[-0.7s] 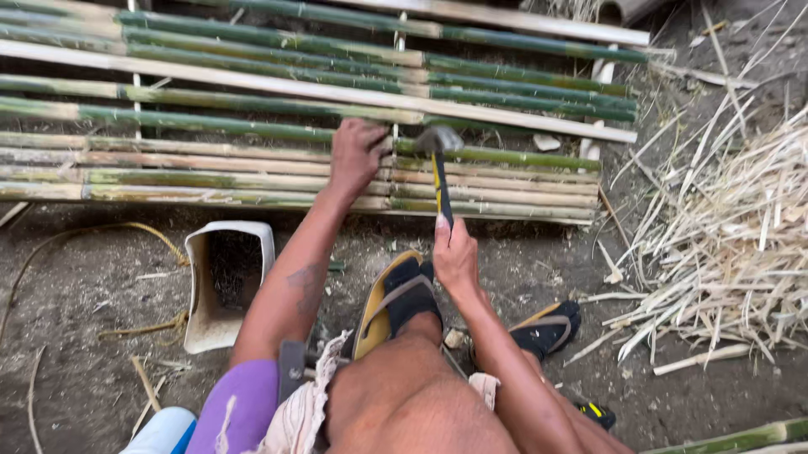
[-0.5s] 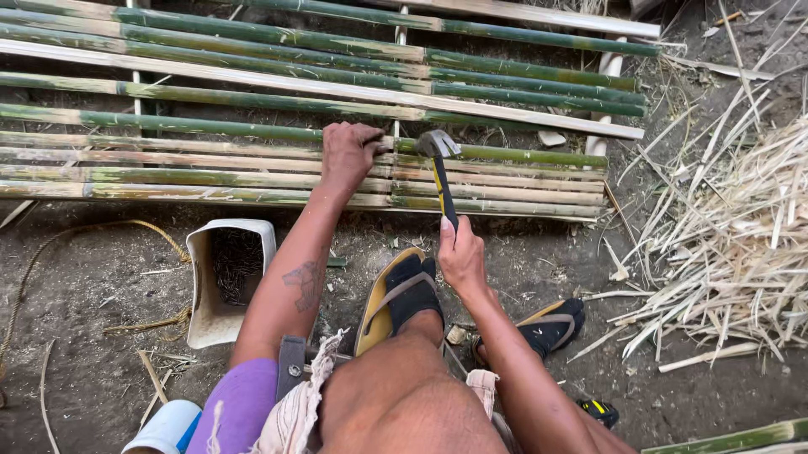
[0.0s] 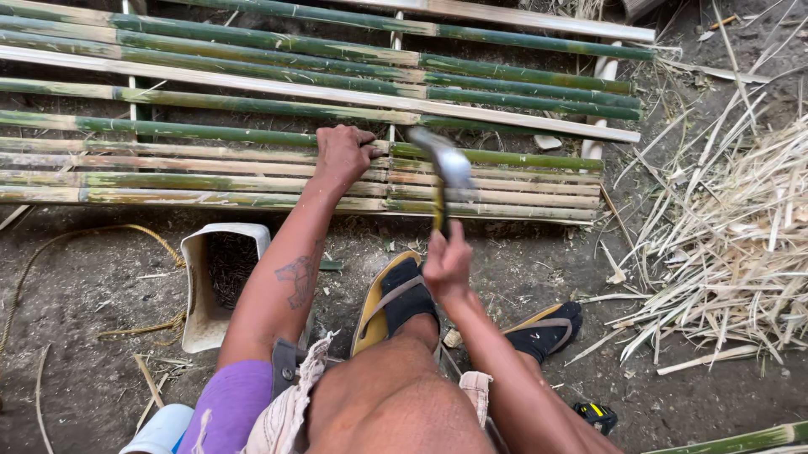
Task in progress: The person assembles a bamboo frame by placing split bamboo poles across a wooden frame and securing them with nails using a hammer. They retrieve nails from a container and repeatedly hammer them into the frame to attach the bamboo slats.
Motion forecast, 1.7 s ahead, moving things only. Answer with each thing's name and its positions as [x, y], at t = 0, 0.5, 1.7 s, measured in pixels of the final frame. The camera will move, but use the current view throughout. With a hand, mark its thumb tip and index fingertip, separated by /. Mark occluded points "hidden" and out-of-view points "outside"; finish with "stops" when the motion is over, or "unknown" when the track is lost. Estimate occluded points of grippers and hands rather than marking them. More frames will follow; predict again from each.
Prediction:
claw hammer with black and yellow handle: [442, 195] [425, 172] [305, 243]
left hand: [381, 148]/[374, 136] [381, 149]/[376, 139] [266, 244]/[253, 237]
right hand: [436, 224]/[432, 228] [433, 215]/[437, 223] [338, 264]/[355, 263]

